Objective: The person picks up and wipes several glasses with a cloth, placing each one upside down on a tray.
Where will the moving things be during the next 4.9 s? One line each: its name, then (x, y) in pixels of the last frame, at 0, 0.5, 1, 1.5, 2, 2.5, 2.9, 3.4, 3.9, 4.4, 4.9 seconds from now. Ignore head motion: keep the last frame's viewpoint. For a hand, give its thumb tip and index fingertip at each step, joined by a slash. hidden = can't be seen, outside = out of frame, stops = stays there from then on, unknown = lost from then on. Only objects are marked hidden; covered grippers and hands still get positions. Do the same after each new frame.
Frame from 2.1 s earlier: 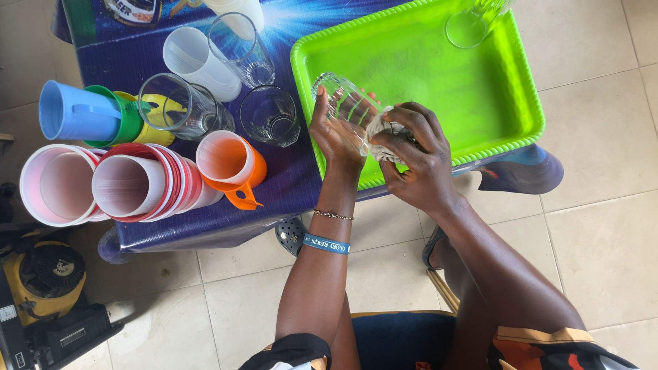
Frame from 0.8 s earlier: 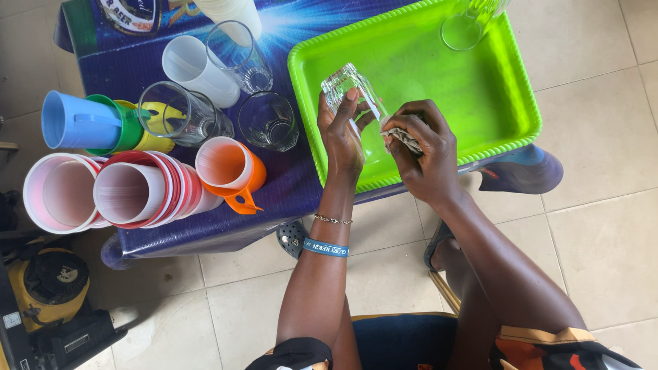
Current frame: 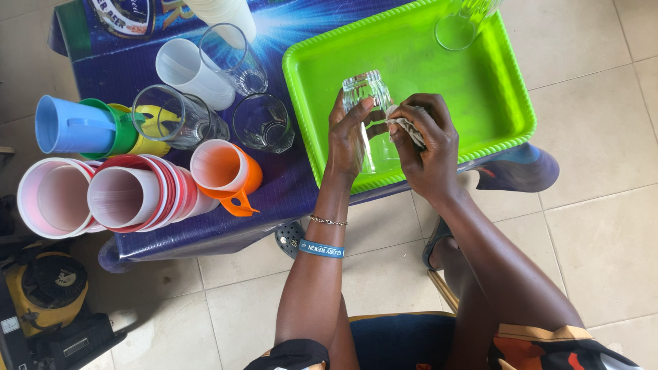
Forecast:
clear drinking glass with faceted base: (372, 119) (374, 120) (368, 117) (358, 111) (356, 110) (376, 115) (382, 121) (377, 118) (379, 108) (385, 104) (387, 113)
crumpled grey cloth: (406, 125) (411, 122) (409, 126) (406, 121) (404, 128) (412, 123) (420, 120) (413, 127) (424, 116) (426, 116) (406, 124)
left hand: (367, 100)/(367, 77) (366, 100)/(369, 80) (354, 98)/(362, 87) (335, 95)/(346, 85) (338, 90)/(346, 85) (359, 97)/(372, 80) (381, 111)/(384, 88) (383, 111)/(373, 75) (401, 117)/(365, 74) (402, 119)/(379, 74) (401, 122)/(387, 87)
right hand: (394, 126)/(393, 114) (395, 118)/(400, 109) (390, 125)/(394, 111) (389, 120)/(391, 111) (387, 126)/(389, 115) (395, 118)/(398, 106) (402, 110)/(409, 101) (392, 121)/(400, 107) (405, 108)/(412, 99) (417, 122)/(427, 96) (411, 138)/(399, 111)

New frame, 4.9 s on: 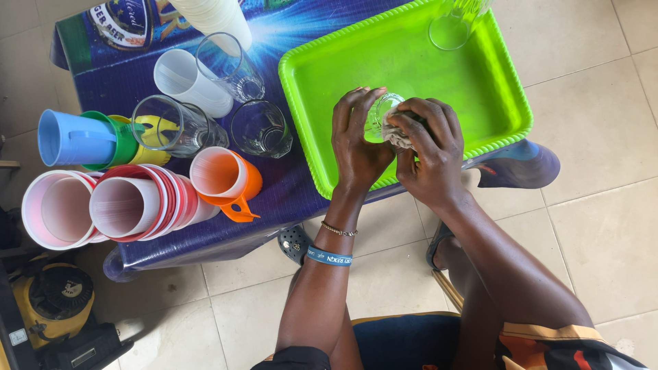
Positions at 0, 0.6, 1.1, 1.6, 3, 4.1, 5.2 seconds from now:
crumpled grey cloth: (401, 127) (401, 124) (396, 133) (391, 135) (380, 130) (398, 131) (436, 125)
left hand: (397, 126)/(381, 91) (397, 137)/(389, 98) (396, 135)/(381, 97) (397, 131)/(385, 96) (393, 123)/(386, 95) (403, 126)/(385, 92) (392, 115)/(353, 78)
right hand: (406, 142)/(393, 116) (409, 139)/(398, 109) (403, 146)/(391, 119) (400, 153)/(385, 125) (383, 149)/(374, 125) (399, 140)/(398, 115) (432, 110)/(438, 99)

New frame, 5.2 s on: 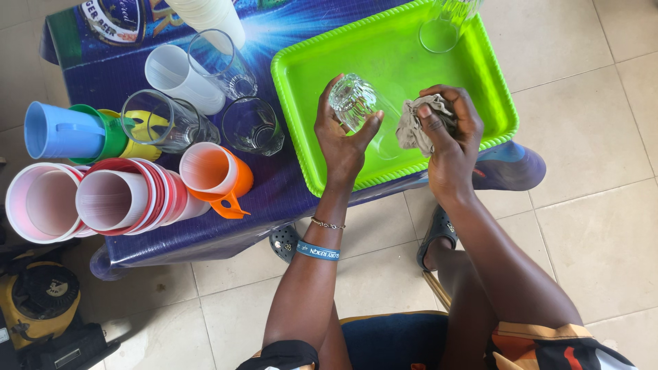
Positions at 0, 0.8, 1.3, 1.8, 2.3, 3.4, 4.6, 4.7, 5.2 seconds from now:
clear drinking glass with faceted base: (364, 112) (383, 138) (369, 136) (351, 126) (352, 124) (341, 124) (335, 121) (333, 122) (327, 115)
crumpled grey cloth: (423, 123) (425, 122) (409, 131) (396, 152) (389, 152) (394, 141) (353, 142) (350, 142) (341, 137)
left hand: (381, 114)/(344, 76) (393, 125)/(380, 91) (367, 118)/(364, 89) (347, 106)/(344, 84) (346, 105)/(347, 86) (329, 105)/(331, 87) (301, 108)/(321, 91) (298, 109)/(321, 91) (297, 103)/(319, 89)
right hand: (419, 109)/(425, 98) (411, 104)/(422, 109) (394, 117)/(405, 120) (376, 147)/(391, 145) (368, 148)/(384, 149) (377, 139)/(389, 137) (372, 150)/(365, 135) (370, 151)/(362, 137) (358, 151)/(349, 139)

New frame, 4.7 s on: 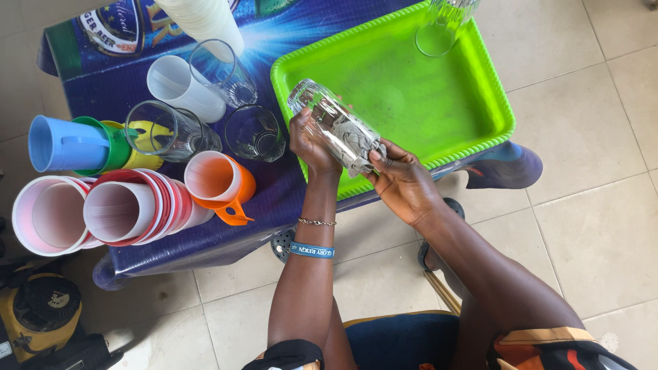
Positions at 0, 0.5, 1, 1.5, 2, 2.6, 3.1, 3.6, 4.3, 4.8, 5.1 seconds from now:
clear drinking glass with faceted base: (336, 124) (330, 118) (329, 120) (330, 120) (333, 121) (333, 121) (353, 104) (358, 103) stops
crumpled grey cloth: (355, 144) (345, 139) (343, 145) (343, 149) (344, 148) (345, 147) (372, 133) (381, 128) (378, 132) stops
left hand: (301, 112)/(324, 94) (300, 106)/(321, 92) (302, 105)/(317, 95) (304, 104)/(315, 93) (304, 108)/(322, 96) (306, 107)/(320, 97) (322, 112)/(312, 66) (355, 107)/(312, 60) (358, 105)/(320, 66) (363, 105)/(323, 67) (364, 102)/(322, 67)
right hand: (375, 153)/(366, 139) (362, 153)/(353, 141) (362, 154)/(351, 137) (365, 161)/(348, 140) (375, 165)/(348, 142) (380, 174)/(348, 156) (389, 142)/(385, 127) (401, 131)/(388, 115) (388, 143)/(385, 129) (383, 146)/(382, 135) (382, 146)/(379, 127)

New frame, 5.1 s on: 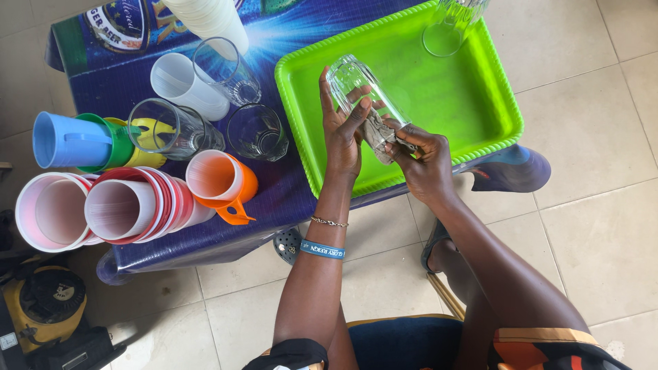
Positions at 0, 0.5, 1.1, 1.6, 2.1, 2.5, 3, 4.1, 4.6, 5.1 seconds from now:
left hand: (369, 102)/(327, 68) (368, 103)/(327, 70) (369, 103)/(328, 70) (372, 104)/(327, 68) (357, 104)/(317, 66) (362, 103)/(322, 66) (365, 103)/(326, 67) (356, 103)/(342, 75) (372, 107)/(347, 71) (375, 105)/(344, 71)
right hand: (387, 147)/(383, 128) (385, 148)/(381, 123) (388, 149)/(373, 127) (389, 152)/(376, 140) (383, 148)/(379, 125) (383, 149)/(379, 126) (389, 152)/(375, 129) (393, 143)/(388, 122) (396, 141)/(390, 124) (399, 144)/(384, 121)

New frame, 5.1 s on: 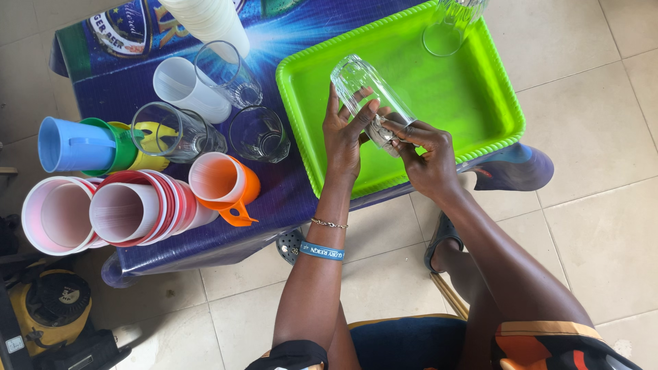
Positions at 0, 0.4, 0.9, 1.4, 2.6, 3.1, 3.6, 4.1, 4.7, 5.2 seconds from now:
clear drinking glass with faceted base: (372, 103) (368, 102) (351, 100) (353, 105) stops
crumpled grey cloth: (385, 135) (383, 133) (401, 148) (398, 135) (366, 138) (357, 147) (355, 129) (381, 124) (405, 117) (400, 127)
left hand: (375, 106)/(343, 73) (371, 104)/(337, 74) (338, 95)/(330, 84) (339, 95)/(331, 85) (350, 101)/(327, 90) (337, 97)/(332, 98) (346, 96)/(339, 89) (352, 100)/(332, 95) (353, 101)/(330, 97) (340, 97)/(336, 91)
right hand: (399, 144)/(384, 121) (401, 143)/(379, 125) (421, 141)/(401, 130) (393, 140)/(402, 117) (377, 158)/(356, 139) (372, 175)/(349, 161) (369, 155)/(349, 139) (391, 136)/(378, 105) (400, 116)/(404, 100) (391, 115)/(389, 112)

